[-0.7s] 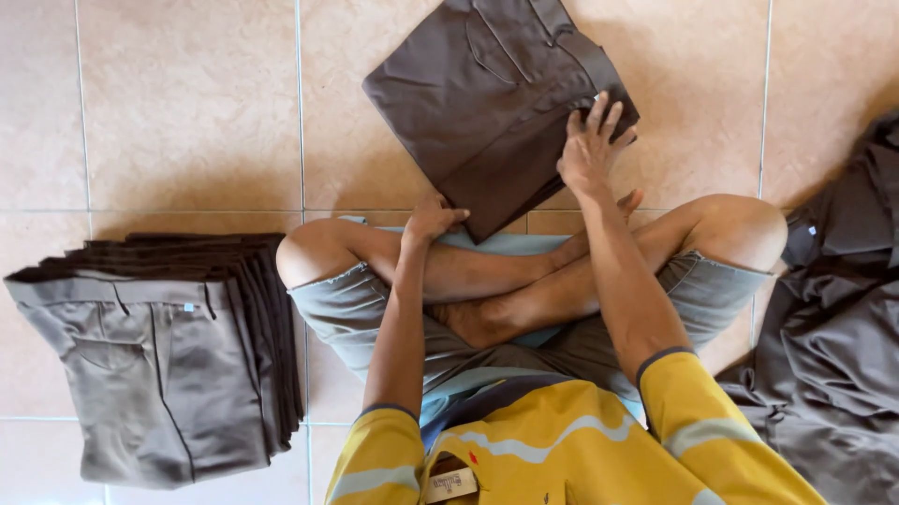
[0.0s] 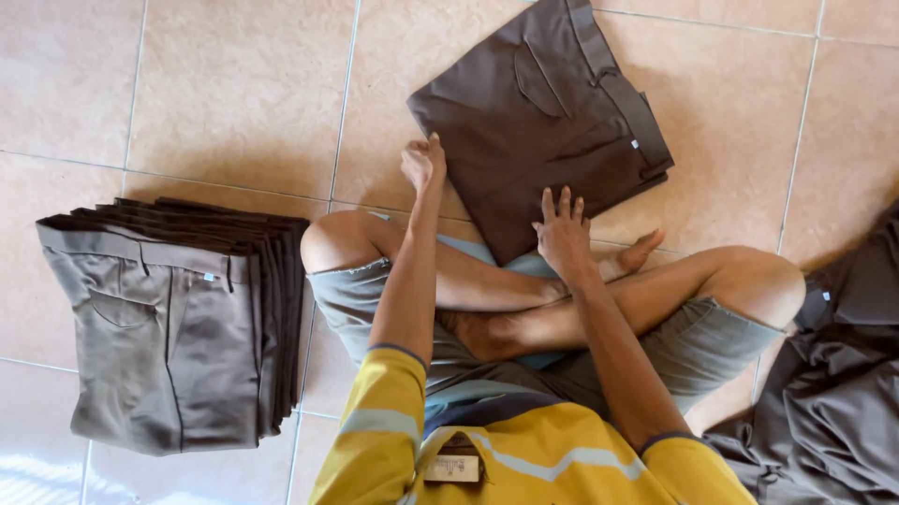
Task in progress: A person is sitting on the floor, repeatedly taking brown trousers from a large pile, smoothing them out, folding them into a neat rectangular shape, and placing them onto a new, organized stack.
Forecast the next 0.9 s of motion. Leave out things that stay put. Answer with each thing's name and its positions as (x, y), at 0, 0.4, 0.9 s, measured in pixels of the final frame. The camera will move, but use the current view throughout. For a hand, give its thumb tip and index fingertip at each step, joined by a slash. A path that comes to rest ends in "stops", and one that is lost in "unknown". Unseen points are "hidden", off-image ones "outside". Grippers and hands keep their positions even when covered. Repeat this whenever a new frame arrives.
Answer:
left hand: (435, 136)/(429, 150) (413, 109)/(408, 116) (546, 241)/(550, 200)
right hand: (534, 224)/(549, 190) (533, 229)/(548, 194) (566, 204)/(567, 190)

